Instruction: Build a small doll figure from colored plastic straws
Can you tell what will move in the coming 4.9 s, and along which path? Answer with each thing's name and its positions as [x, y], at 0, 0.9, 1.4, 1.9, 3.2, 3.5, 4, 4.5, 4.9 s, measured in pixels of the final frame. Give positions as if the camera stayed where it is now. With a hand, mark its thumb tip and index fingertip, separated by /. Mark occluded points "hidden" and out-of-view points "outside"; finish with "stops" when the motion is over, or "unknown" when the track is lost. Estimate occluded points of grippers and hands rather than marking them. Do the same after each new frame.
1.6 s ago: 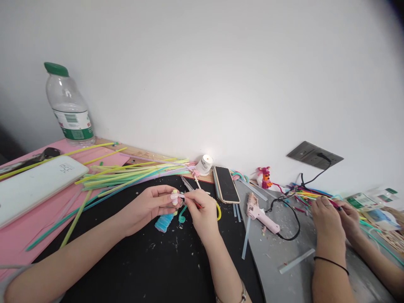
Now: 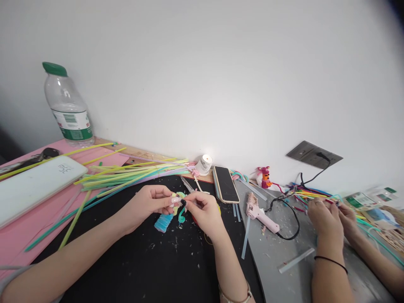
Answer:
pale pink pipe cleaner piece: [176, 200] [175, 198] [175, 199] [179, 204] [181, 207] [179, 200] [177, 199] [182, 208] [182, 214]
left hand: [179, 200]/[176, 203] [179, 198]/[180, 196] [177, 198]/[179, 197] [175, 202]/[179, 208] [181, 208]/[183, 201] [181, 201]/[181, 199] [176, 199]/[179, 200] [180, 213]/[180, 222] [181, 215]/[179, 221]
right hand: [184, 201]/[181, 205] [188, 200]/[184, 202] [186, 200]/[184, 209] [181, 204]/[179, 208] [185, 198]/[189, 201] [184, 196]/[186, 204] [185, 202]/[183, 210] [181, 205]/[188, 218] [181, 202]/[188, 207]

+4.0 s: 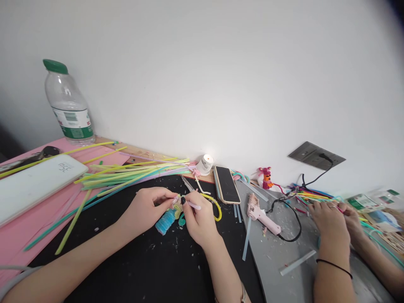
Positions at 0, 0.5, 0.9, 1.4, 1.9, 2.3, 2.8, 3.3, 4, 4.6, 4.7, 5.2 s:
pale pink pipe cleaner piece: [177, 199] [183, 209] [183, 214] [178, 198] [177, 196] [182, 208] [183, 219] [181, 210] [176, 200] [176, 197] [175, 197] [180, 207]
left hand: [177, 200]/[180, 201] [180, 214]/[181, 223] [182, 216]/[180, 221] [179, 199]/[180, 195] [178, 198]/[178, 196] [180, 209]/[182, 216] [183, 221]/[184, 226] [186, 210]/[183, 211] [180, 200]/[180, 198] [179, 199]/[178, 194] [178, 198]/[177, 193] [176, 206]/[184, 205]
right hand: [186, 202]/[184, 210] [182, 206]/[189, 219] [182, 203]/[189, 207] [186, 197]/[188, 204] [188, 201]/[183, 205] [186, 203]/[188, 214] [182, 204]/[193, 216] [186, 199]/[186, 200] [183, 205]/[180, 209] [184, 203]/[183, 206] [184, 202]/[183, 206] [185, 200]/[189, 205]

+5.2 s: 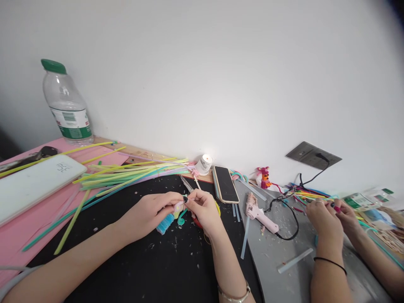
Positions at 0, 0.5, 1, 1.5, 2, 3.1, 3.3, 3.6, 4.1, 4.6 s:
pale pink pipe cleaner piece: [179, 206] [179, 202] [179, 203] [179, 202] [175, 195] [172, 192] [175, 195] [176, 194] [173, 192] [173, 192]
left hand: [175, 205]/[183, 205] [178, 203]/[176, 193] [176, 207]/[179, 209] [176, 203]/[177, 206] [177, 195]/[178, 190] [174, 189]/[174, 187] [179, 193]/[178, 188] [177, 193]/[178, 190] [174, 190]/[174, 189] [172, 186]/[175, 189]
right hand: [184, 199]/[188, 204] [188, 196]/[190, 200] [188, 196]/[189, 202] [189, 196]/[190, 202] [187, 199]/[187, 205] [183, 201]/[175, 196] [188, 197]/[181, 195] [187, 198]/[180, 195] [178, 204]/[172, 209] [181, 203]/[178, 209]

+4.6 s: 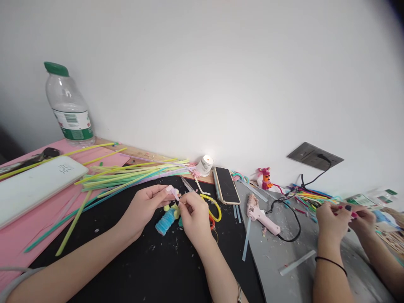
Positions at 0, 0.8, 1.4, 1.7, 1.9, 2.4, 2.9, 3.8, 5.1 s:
pale pink pipe cleaner piece: [174, 193] [175, 199] [178, 207] [180, 204] [179, 204] stops
left hand: [173, 187]/[176, 190] [177, 191]/[169, 209] [182, 200]/[174, 215] [182, 203]/[174, 216] [183, 208]/[184, 205] [183, 202]/[183, 203] [180, 202]/[180, 203] [180, 197]/[171, 212] [182, 202]/[176, 211]
right hand: [182, 204]/[179, 210] [176, 209]/[181, 209] [180, 217]/[185, 215] [182, 212]/[186, 213] [182, 213]/[186, 213] [182, 211]/[187, 212] [179, 211]/[180, 209] [180, 206]/[175, 202] [178, 208]/[180, 205]

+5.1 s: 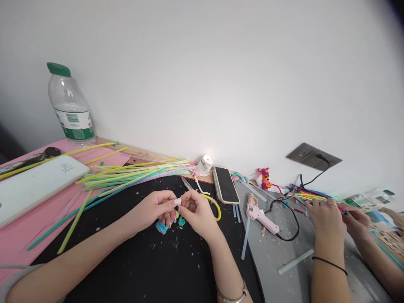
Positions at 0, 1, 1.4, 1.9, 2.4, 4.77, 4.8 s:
pale pink pipe cleaner piece: [177, 202] [176, 195] [175, 194] [173, 191] stops
pink hot glue gun: [259, 215] [259, 215] [257, 212] [256, 210] [255, 198] [222, 206] [223, 207]
left hand: [182, 201]/[176, 211] [179, 192]/[172, 204] [179, 192]/[174, 201] [176, 192]/[176, 193] [174, 192]/[174, 193] stops
right hand: [178, 207]/[180, 205] [237, 198]/[233, 191] [261, 218]/[259, 208] [258, 217]/[260, 210] [241, 204]/[238, 196] [319, 202]/[320, 216] unknown

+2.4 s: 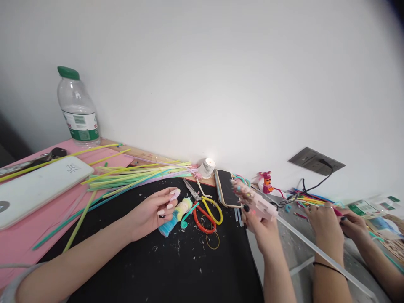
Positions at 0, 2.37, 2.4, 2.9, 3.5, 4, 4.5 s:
pale pink pipe cleaner piece: [175, 193] [176, 194] [176, 194] [176, 193] [178, 197] [178, 200] [182, 203]
pink hot glue gun: [258, 203] [224, 210] [225, 210] hidden hidden [257, 219] [257, 219]
left hand: [177, 195]/[177, 196] [176, 197]/[177, 194] [176, 197]/[176, 193] [176, 196]/[177, 192] [178, 199]/[183, 192] [180, 201]/[187, 189] [184, 199]/[188, 188]
right hand: [244, 208]/[240, 200] [323, 208]/[323, 223] unknown

